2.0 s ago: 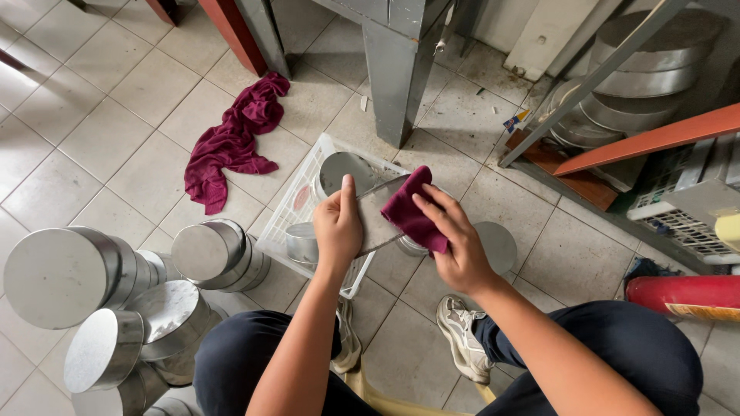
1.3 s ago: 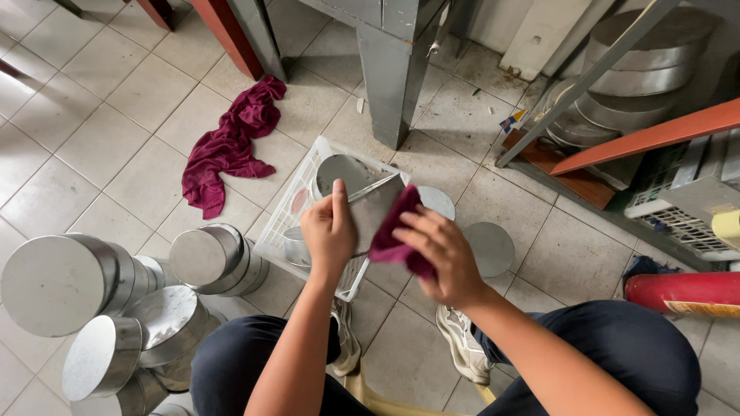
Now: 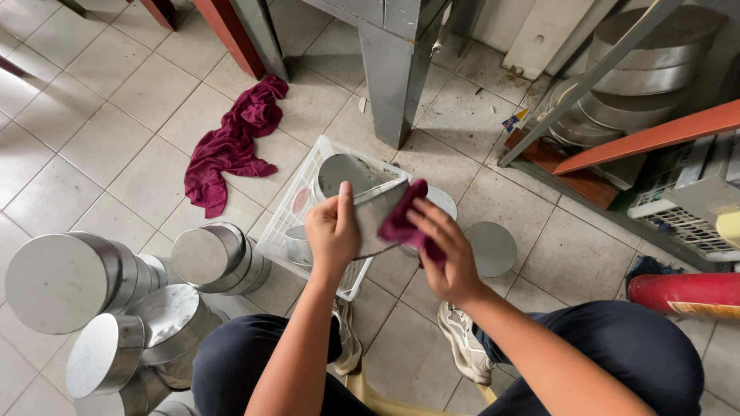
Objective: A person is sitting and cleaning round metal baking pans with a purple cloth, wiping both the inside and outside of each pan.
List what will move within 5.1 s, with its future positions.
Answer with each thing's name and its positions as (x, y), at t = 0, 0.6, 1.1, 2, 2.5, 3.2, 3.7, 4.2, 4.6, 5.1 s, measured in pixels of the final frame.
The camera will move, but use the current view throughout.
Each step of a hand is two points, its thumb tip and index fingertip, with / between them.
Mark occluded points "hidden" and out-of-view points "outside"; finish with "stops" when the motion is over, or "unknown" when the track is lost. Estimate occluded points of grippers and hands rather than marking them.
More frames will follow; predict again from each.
round metal baking pan: (379, 218) (392, 211) (396, 213) (399, 211) (392, 208) (391, 222) (400, 224) (398, 224) (415, 222) (413, 228)
folded purple cloth: (409, 220) (388, 254) (390, 242) (396, 239) (390, 255) (422, 208) (433, 200) (445, 208) (452, 257) (458, 190)
left hand: (348, 193)/(344, 237) (341, 199)/(365, 226) (341, 207)/(362, 230) (343, 206)/(368, 221) (334, 196)/(356, 223) (347, 209)/(376, 223) (351, 213)/(372, 241) (345, 205)/(356, 238) (358, 209)/(383, 213) (373, 201)/(378, 230)
right hand: (423, 250)/(410, 221) (392, 287)/(364, 269) (388, 286)/(363, 258) (395, 280)/(367, 251) (388, 299)/(362, 276) (417, 245)/(408, 208) (438, 225)/(427, 194) (446, 208)/(433, 202) (456, 201)/(435, 203) (463, 191)/(453, 198)

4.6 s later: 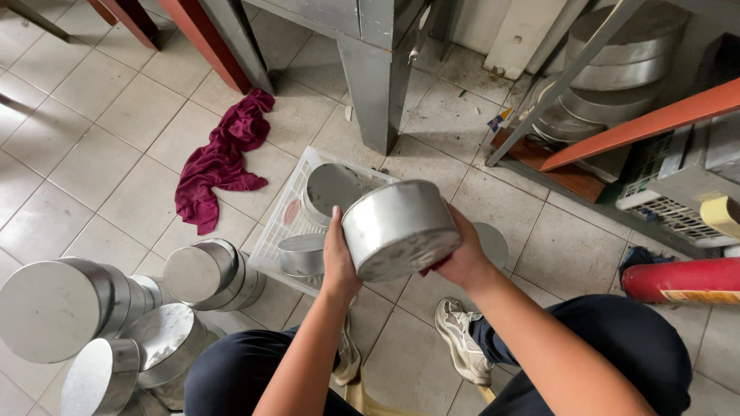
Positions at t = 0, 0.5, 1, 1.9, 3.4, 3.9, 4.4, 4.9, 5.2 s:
round metal baking pan: (399, 229) (397, 234) (373, 233) (367, 224) (368, 224) (362, 220) (368, 231) (376, 231) (394, 237)
folded purple cloth: (438, 261) (439, 195) (392, 221) (434, 203) (384, 228) (381, 238) (400, 219) (422, 206) (435, 201)
left hand: (341, 220)/(367, 222) (356, 210)/(363, 238) (342, 207)/(340, 247) (327, 202)/(324, 242) (351, 206)/(349, 248) (316, 206)/(327, 249) (332, 208)/(329, 248) (332, 209)/(333, 240) (345, 203)/(360, 221)
right hand: (439, 206)/(418, 208) (443, 195)/(436, 203) (385, 264)/(386, 213) (446, 186)/(437, 185) (375, 267)/(366, 236) (385, 278)/(369, 250) (405, 243)/(400, 215) (427, 219)/(412, 204) (444, 212)/(427, 212)

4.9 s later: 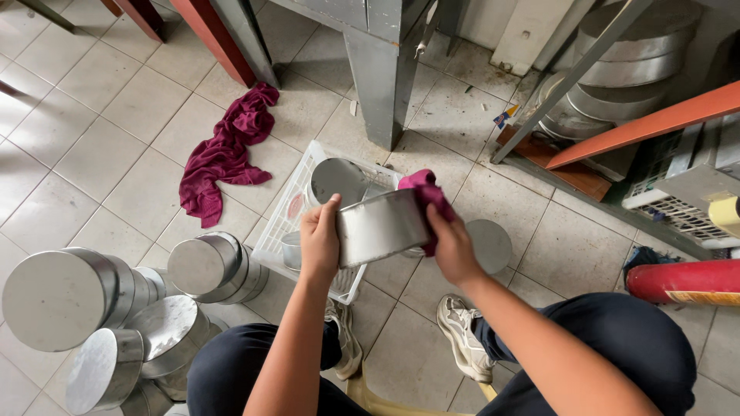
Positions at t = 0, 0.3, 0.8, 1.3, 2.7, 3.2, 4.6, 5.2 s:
round metal baking pan: (382, 226) (400, 232) (365, 222) (365, 222) (381, 235) (401, 241) (372, 235) (364, 227)
folded purple cloth: (428, 202) (441, 197) (382, 228) (386, 240) (429, 201) (427, 207) (387, 227) (390, 227)
left hand: (338, 204)/(338, 235) (350, 198)/(365, 217) (341, 197)/(348, 236) (329, 199)/(331, 234) (336, 201)/(334, 234) (385, 215)/(385, 230) (349, 204)/(359, 237) (324, 199)/(334, 233)
right hand: (433, 215)/(417, 199) (449, 209)/(432, 208) (390, 264)/(369, 241) (387, 284)/(370, 255) (431, 212)/(417, 190) (431, 208)/(420, 211) (391, 263)/(377, 235) (404, 263)/(386, 238)

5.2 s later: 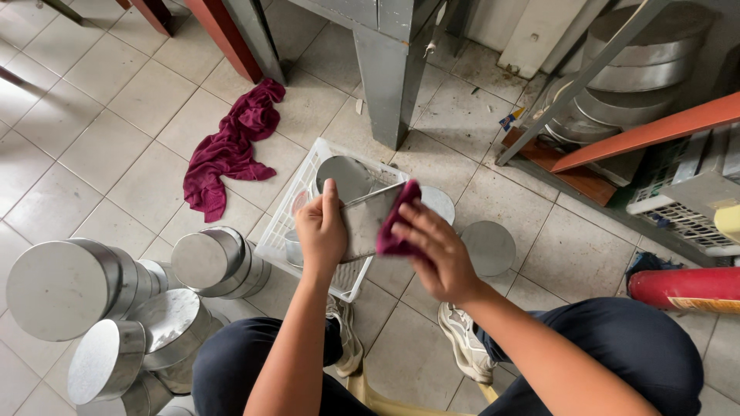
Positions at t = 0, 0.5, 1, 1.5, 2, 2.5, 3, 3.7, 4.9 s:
round metal baking pan: (371, 223) (377, 224) (381, 209) (385, 211) (391, 210) (391, 226) (380, 225) (412, 227) (383, 229)
folded purple cloth: (399, 223) (396, 215) (402, 228) (409, 218) (393, 235) (407, 217) (397, 220) (449, 191) (398, 209)
left hand: (332, 193)/(342, 228) (354, 195)/(354, 237) (328, 198)/(348, 225) (338, 196)/(358, 215) (335, 196)/(355, 217) (350, 202)/(363, 238) (352, 201)/(363, 242) (351, 196)/(370, 212) (354, 195)/(351, 241)
right hand: (411, 260)/(395, 235) (400, 253)/(387, 223) (390, 277)/(375, 252) (388, 270)/(373, 243) (382, 287)/(362, 266) (398, 257)/(380, 231) (386, 265)/(372, 237) (448, 193)/(433, 196) (402, 243)/(390, 217)

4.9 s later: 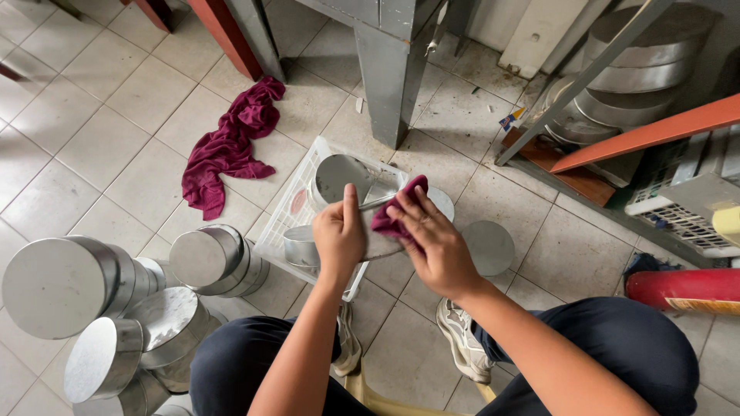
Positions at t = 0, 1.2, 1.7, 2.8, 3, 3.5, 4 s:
round metal baking pan: (384, 229) (385, 226) (379, 221) (367, 218) (383, 224) (384, 227) (398, 231)
folded purple cloth: (399, 209) (406, 204) (393, 211) (392, 229) (415, 205) (402, 208) (446, 199)
left hand: (355, 195)/(351, 241) (347, 197)/(350, 241) (347, 198)/(353, 240) (333, 194)/(336, 240) (349, 195)/(350, 240) (345, 194)/(348, 237) (342, 193)/(353, 229)
right hand: (403, 243)/(391, 217) (416, 232)/(404, 203) (394, 250)/(382, 223) (398, 274)/(382, 238) (419, 228)/(414, 199) (405, 241)/(397, 210) (447, 210)/(436, 191)

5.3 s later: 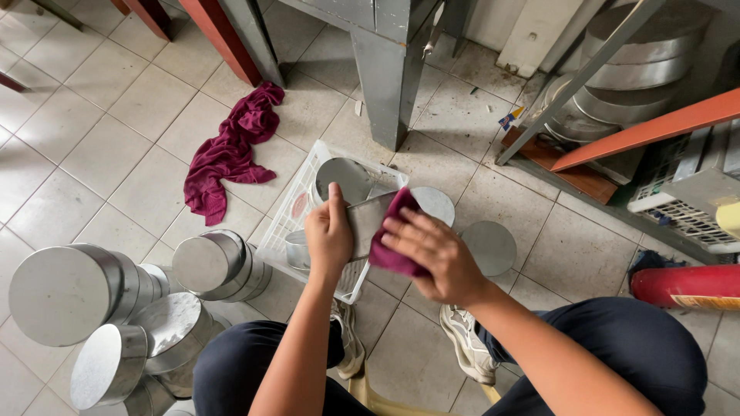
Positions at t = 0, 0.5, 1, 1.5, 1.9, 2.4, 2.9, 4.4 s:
round metal baking pan: (372, 225) (383, 220) (374, 206) (383, 213) (384, 214) (379, 208) (382, 212) (377, 221)
folded purple cloth: (397, 235) (414, 214) (407, 211) (410, 223) (398, 248) (401, 243) (406, 230) (399, 233)
left hand: (337, 196)/(349, 235) (342, 195)/(355, 226) (316, 197)/(344, 203) (335, 193)/(358, 201) (332, 197)/(355, 204) (327, 192)/(345, 204) (332, 188)/(356, 205) (350, 199)/(355, 240)
right hand: (404, 274)/(384, 244) (426, 245)/(409, 215) (414, 249)/(395, 218) (406, 266)/(384, 237) (394, 291)/(368, 273) (399, 286)/(372, 267) (401, 275)/(383, 245) (400, 269)/(369, 249)

